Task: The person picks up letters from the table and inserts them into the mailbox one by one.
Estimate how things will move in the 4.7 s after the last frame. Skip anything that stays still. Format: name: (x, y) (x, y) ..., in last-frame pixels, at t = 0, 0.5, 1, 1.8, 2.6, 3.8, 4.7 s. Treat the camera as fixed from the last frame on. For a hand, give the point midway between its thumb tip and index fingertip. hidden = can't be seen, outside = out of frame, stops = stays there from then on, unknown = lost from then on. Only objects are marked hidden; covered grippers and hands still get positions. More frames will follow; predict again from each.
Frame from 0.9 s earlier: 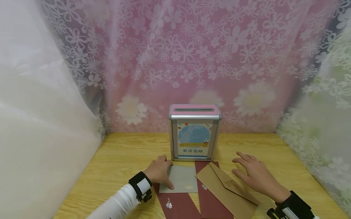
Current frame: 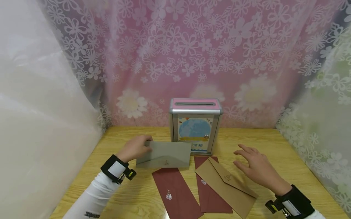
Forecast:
gray envelope: (164, 155) (187, 140) (210, 116) (206, 76) (199, 85) (197, 103) hidden
left hand: (156, 145) (166, 138) (187, 126) (192, 95) (187, 90) (187, 102) (176, 106)
right hand: (235, 158) (223, 152) (218, 128) (219, 76) (210, 83) (209, 100) (220, 107)

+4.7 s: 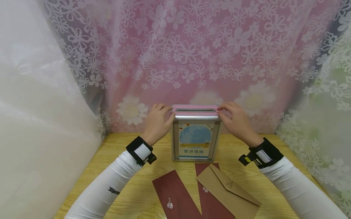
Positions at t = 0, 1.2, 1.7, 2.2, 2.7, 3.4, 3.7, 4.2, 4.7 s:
dark red envelope: (177, 200) (177, 200) (179, 198) (178, 196) (177, 189) (191, 180) (193, 174) (203, 153) (205, 135)
left hand: (176, 112) (178, 179) (178, 182) (176, 175) (179, 161) (196, 150) (200, 146) (190, 129) (192, 137)
right hand: (220, 112) (228, 150) (227, 157) (226, 157) (223, 159) (206, 164) (206, 166) (218, 149) (222, 135)

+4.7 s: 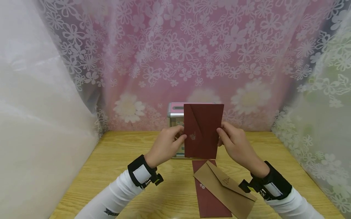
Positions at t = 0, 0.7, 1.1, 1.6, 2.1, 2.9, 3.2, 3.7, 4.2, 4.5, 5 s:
dark red envelope: (202, 132) (203, 97) (203, 82) (199, 85) (197, 98) (194, 104) (194, 106) hidden hidden hidden hidden
left hand: (190, 134) (189, 102) (188, 89) (186, 87) (185, 100) (184, 99) (183, 106) (183, 106) (179, 113) (184, 127) (215, 168)
right hand: (219, 132) (219, 96) (219, 82) (214, 83) (214, 75) (206, 100) (205, 105) (206, 106) (218, 110) (228, 121) (236, 145)

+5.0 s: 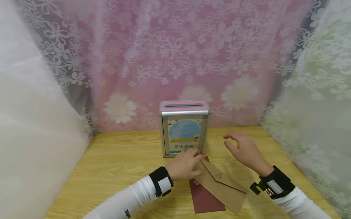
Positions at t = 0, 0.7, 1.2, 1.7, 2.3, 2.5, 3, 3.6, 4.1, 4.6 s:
brown kraft envelope: (218, 184) (219, 184) (217, 187) (215, 189) (215, 186) (217, 185) (216, 180) (210, 154) (203, 140) (199, 124)
left hand: (207, 164) (209, 171) (207, 172) (204, 173) (208, 168) (208, 167) (208, 156) (199, 144) (192, 141) (187, 124)
right hand: (226, 140) (231, 152) (231, 154) (231, 156) (224, 161) (220, 164) (222, 169) (223, 147) (216, 136) (212, 125)

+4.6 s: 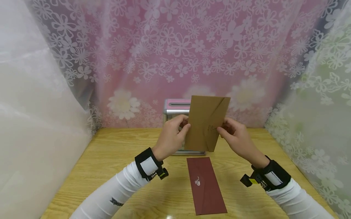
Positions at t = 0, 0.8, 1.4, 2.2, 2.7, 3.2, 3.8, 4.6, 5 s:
brown kraft envelope: (205, 124) (202, 83) (198, 75) (194, 91) (192, 94) (192, 99) (191, 104) hidden hidden
left hand: (193, 123) (188, 83) (185, 76) (183, 94) (181, 84) (182, 94) (182, 103) (179, 106) (179, 114)
right hand: (218, 126) (216, 86) (211, 77) (211, 70) (206, 84) (205, 95) (204, 103) (212, 104) (222, 110)

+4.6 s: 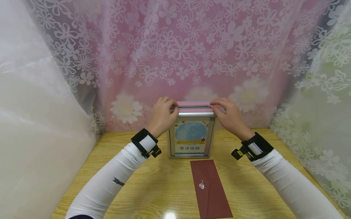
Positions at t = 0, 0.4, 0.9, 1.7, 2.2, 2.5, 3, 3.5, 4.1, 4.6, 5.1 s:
dark red envelope: (210, 187) (210, 187) (210, 187) (210, 187) (210, 187) (210, 188) (211, 188) (209, 179) (210, 158) (210, 145) (207, 133)
left hand: (180, 108) (180, 117) (195, 146) (202, 167) (206, 173) (204, 173) (202, 164) (204, 153) (201, 143) (198, 141) (195, 131)
right hand: (213, 106) (223, 112) (228, 126) (227, 139) (225, 143) (225, 144) (224, 146) (220, 147) (228, 140) (229, 127) (224, 126)

